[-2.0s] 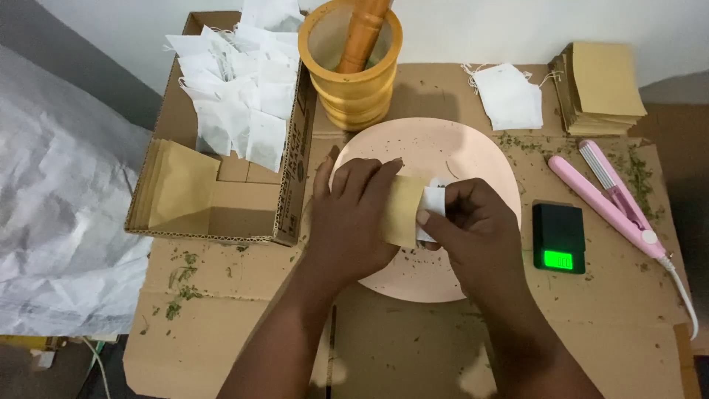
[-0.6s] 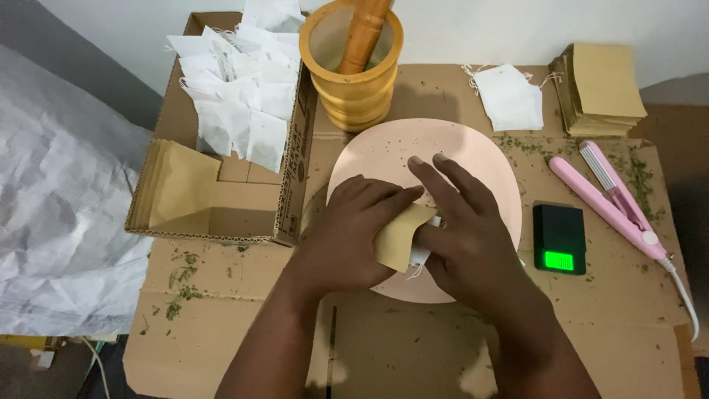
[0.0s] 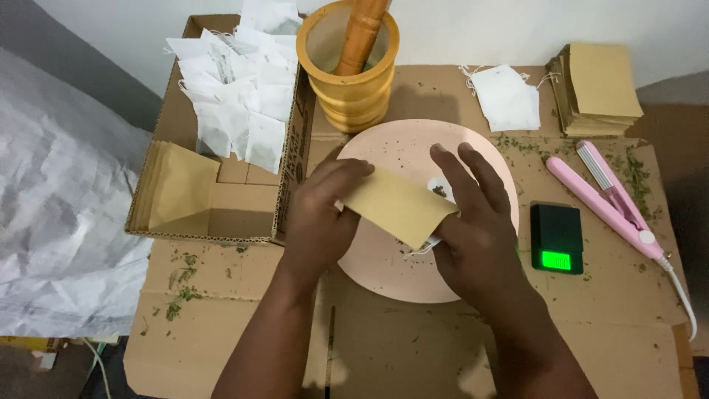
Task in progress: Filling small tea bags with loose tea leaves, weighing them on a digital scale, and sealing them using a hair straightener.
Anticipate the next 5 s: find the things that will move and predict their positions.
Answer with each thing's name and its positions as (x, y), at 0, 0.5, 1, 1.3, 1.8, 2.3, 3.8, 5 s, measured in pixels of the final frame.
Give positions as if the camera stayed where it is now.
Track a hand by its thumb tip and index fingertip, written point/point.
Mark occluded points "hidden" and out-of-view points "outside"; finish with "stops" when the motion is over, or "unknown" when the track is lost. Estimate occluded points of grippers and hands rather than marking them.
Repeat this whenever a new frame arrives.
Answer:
brown paper sachet: (399, 207) (376, 207) (364, 217) (361, 210) (360, 208) (359, 207) (366, 212) (353, 203)
left hand: (344, 200)/(369, 167) (298, 181)/(342, 129) (326, 174)/(345, 148) (333, 177)/(340, 143) (317, 171)/(337, 144) (317, 173)/(338, 144) (314, 172)/(346, 147) (294, 170)/(331, 145)
right hand: (444, 216)/(451, 237) (429, 218)/(420, 220) (402, 223)/(390, 200) (399, 234)/(395, 208) (398, 230)/(405, 243) (395, 241)/(388, 233) (398, 236)/(401, 189) (434, 227)/(401, 217)

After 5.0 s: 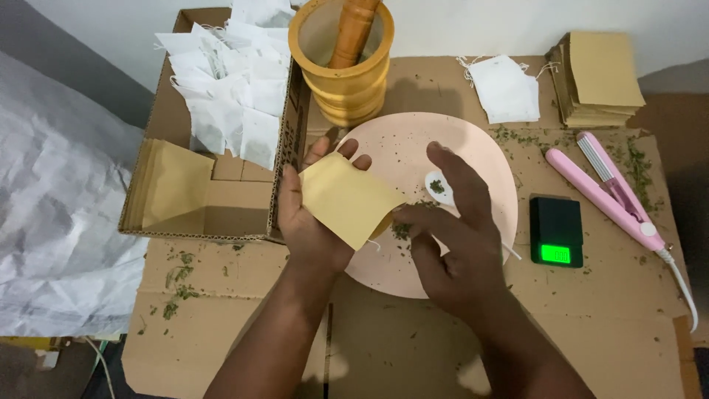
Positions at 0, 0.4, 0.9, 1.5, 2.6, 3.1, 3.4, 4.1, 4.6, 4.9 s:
brown paper sachet: (349, 199) (349, 200) (358, 204) (383, 217) (353, 201) (366, 205) (375, 210) (389, 219) (366, 209) (359, 204)
left hand: (289, 167)/(326, 141) (287, 167)/(323, 141) (294, 168)/(332, 143) (328, 179)/(360, 155) (294, 168)/(331, 145) (306, 168)/(345, 148) (321, 176)/(351, 154) (339, 184)/(364, 155) (310, 176)/(343, 146) (302, 171)/(335, 149)
right hand: (431, 224)/(397, 214) (373, 250)/(384, 233) (400, 223)/(402, 224) (414, 228)/(426, 208) (397, 227)/(390, 224) (410, 222)/(412, 221) (422, 224)/(430, 232) (398, 231)/(421, 192) (433, 217)/(435, 203) (402, 239)/(387, 227)

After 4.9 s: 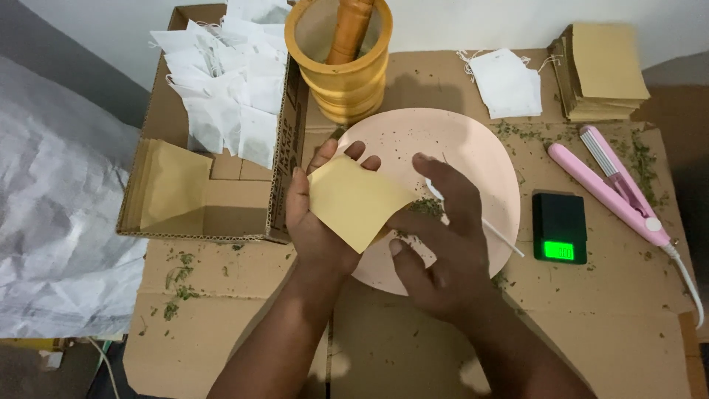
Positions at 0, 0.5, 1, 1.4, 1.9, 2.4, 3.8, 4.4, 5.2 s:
brown paper sachet: (358, 202) (364, 194) (374, 194) (378, 196) (423, 173) (416, 199) (389, 193) (413, 222) (418, 238)
pink hair straightener: (613, 188) (613, 188) (613, 188) (613, 188) (613, 188) (613, 188) (606, 186) (584, 194) (467, 230)
left hand: (300, 169)/(333, 146) (307, 168)/(333, 146) (330, 168)/(342, 141) (338, 169)/(349, 144) (376, 181)/(362, 154) (407, 206)/(396, 175) (379, 181)/(382, 182) (404, 209)/(380, 224) (413, 225)/(412, 227)
right hand: (402, 237)/(387, 225) (410, 236)/(399, 202) (408, 258)/(407, 231) (409, 253)/(408, 237) (478, 182)/(469, 179) (453, 193)/(456, 166) (588, 192)/(618, 166) (592, 238)/(609, 173) (477, 250)/(469, 214)

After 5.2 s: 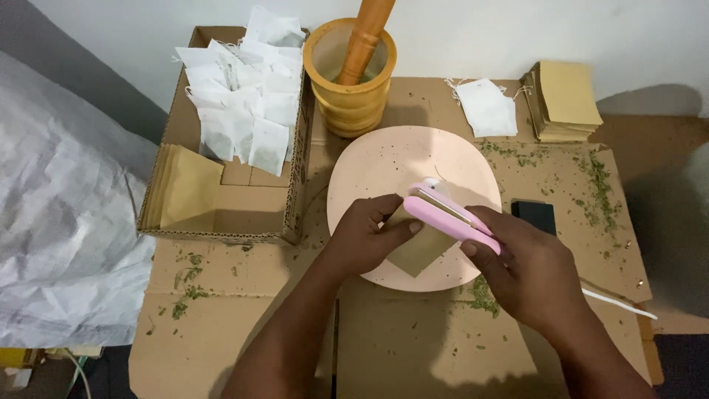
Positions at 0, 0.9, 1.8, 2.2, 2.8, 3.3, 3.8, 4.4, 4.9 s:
brown paper sachet: (421, 235) (418, 234) (417, 228) (409, 220) stops
pink hair straightener: (465, 225) (461, 225) (459, 221) (451, 211) stops
left hand: (417, 223)/(415, 226) (414, 223)/(418, 221) (413, 220)/(419, 209) (405, 210)/(410, 205) (398, 214)/(405, 210) stops
right hand: (472, 244)/(464, 214) (468, 239)/(463, 214) (467, 235)/(465, 207) (452, 218)/(455, 194) stops

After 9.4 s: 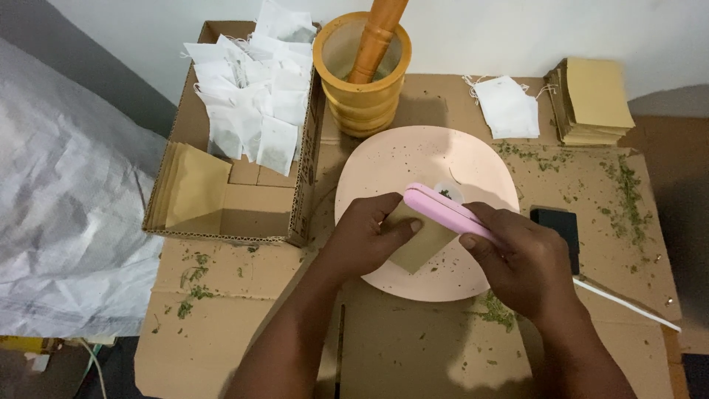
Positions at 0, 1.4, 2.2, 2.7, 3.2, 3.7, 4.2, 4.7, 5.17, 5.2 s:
brown paper sachet: (419, 232) (417, 219) (407, 214) (446, 215) (434, 227) (162, 163) (190, 184) (197, 183) stops
pink hair straightener: (464, 222) (605, 201) (591, 217) stops
left hand: (411, 217)/(416, 216) (408, 206)/(411, 215) (399, 189)/(399, 182) (397, 206)/(398, 179) (391, 212)/(394, 204) (119, 204)/(114, 203) (163, 216)/(162, 222) (168, 220)/(167, 225) (194, 198)/(158, 156) (193, 197)/(160, 159)
right hand: (467, 229)/(470, 201) (598, 208)/(615, 206) (425, 241)/(426, 204) (486, 216)/(504, 185) (486, 223)/(498, 192) (476, 224)/(485, 197) (472, 224)/(478, 200) stops

